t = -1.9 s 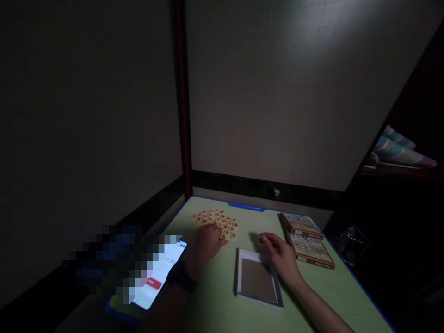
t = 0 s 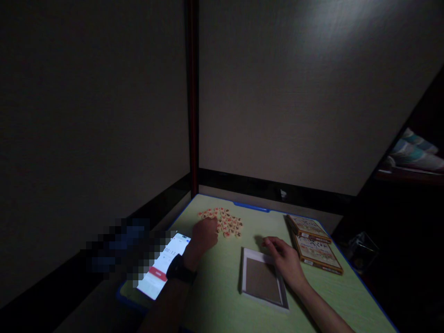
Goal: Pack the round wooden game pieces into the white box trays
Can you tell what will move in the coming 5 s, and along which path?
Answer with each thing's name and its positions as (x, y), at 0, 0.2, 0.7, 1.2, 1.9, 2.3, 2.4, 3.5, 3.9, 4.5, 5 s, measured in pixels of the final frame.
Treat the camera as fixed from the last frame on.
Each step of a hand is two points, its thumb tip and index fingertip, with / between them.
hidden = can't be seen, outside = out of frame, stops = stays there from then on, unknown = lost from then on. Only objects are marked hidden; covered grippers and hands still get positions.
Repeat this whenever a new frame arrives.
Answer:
right hand: (266, 239)/(262, 243) (266, 239)/(262, 244) (265, 240)/(261, 244) (265, 240)/(261, 244) (265, 240)/(261, 244) (264, 241)/(259, 245) (263, 242)/(259, 245) (263, 240)/(260, 244) (253, 217)/(251, 222) (211, 212)/(206, 216) (203, 220)/(206, 215)

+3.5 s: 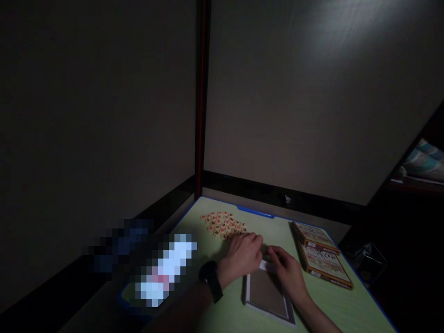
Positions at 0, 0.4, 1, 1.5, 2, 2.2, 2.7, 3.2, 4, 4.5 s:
round wooden game piece: hidden hidden hidden hidden (207, 216) (222, 209) (241, 218) (244, 222) (251, 232) (271, 244)
left hand: (256, 250)/(259, 249) (258, 258)/(259, 255) (264, 269)/(264, 260) (260, 268)/(266, 251) (263, 267)/(265, 255) (264, 261)/(262, 261) (258, 252)/(257, 256) (248, 243)/(249, 247) (249, 225)/(252, 227) (260, 238)/(256, 239)
right hand: (268, 248)/(264, 251) (258, 223)/(255, 228) (214, 216)/(209, 219) (206, 223)/(209, 219) (208, 217)/(212, 218) (223, 211)/(225, 212) (245, 222)/(239, 222) (240, 223)/(236, 223) (252, 235)/(246, 227) (268, 247)/(266, 240)

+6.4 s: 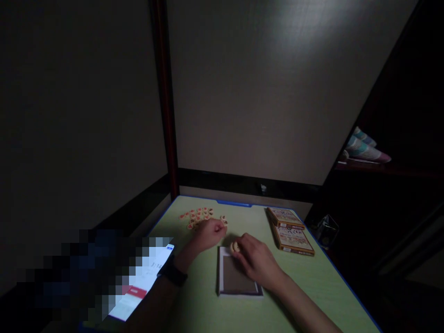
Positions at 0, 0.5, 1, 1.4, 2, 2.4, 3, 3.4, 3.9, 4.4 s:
round wooden game piece: (235, 247) (227, 252) (237, 244) (235, 248) (229, 251) stops
left hand: (227, 230)/(223, 237) (222, 247)/(221, 252) unknown
right hand: (236, 251)/(234, 249) (229, 259)/(225, 256) (235, 250)/(232, 246) (234, 254)/(228, 249) (227, 259)/(224, 254) (227, 259)/(217, 247) (233, 261)/(221, 246) stops

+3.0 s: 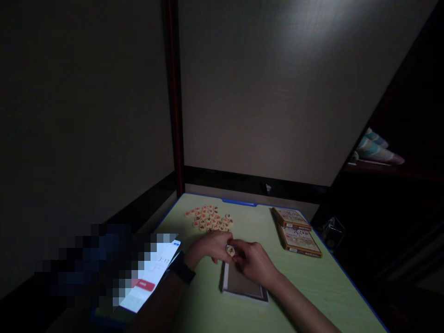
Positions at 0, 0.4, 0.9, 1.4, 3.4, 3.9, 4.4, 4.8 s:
left hand: (228, 264)/(231, 251) (230, 263)/(230, 251) (230, 261)/(230, 250) (229, 263)/(230, 244) (241, 245)/(236, 243) (239, 244)/(235, 244) stops
right hand: (239, 259)/(226, 245) (240, 260)/(226, 246) (241, 257)/(228, 245) (242, 259)/(228, 245) (225, 212)/(226, 215) (236, 218)/(230, 219) (230, 217)/(223, 218) (232, 215)/(230, 220)

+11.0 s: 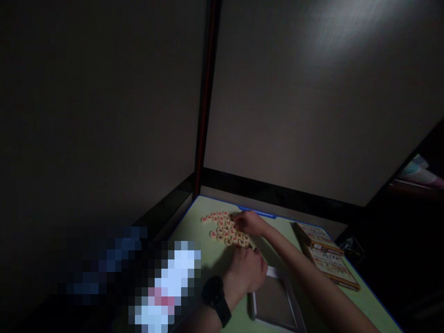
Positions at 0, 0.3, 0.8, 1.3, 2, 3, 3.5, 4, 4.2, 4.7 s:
round wooden game piece: hidden hidden hidden hidden (260, 233) (254, 240) stops
left hand: (262, 260)/(256, 259) (262, 260)/(256, 257) (263, 262)/(256, 264) (264, 262)/(255, 264) (239, 230)/(239, 225) (225, 248)/(227, 241) (224, 243)/(226, 239) (229, 251)/(226, 240) stops
right hand: (239, 229)/(234, 227) (236, 226)/(230, 229) (227, 229)/(225, 231) (223, 227)/(221, 228) (265, 239)/(255, 235) (254, 248)/(252, 242) stops

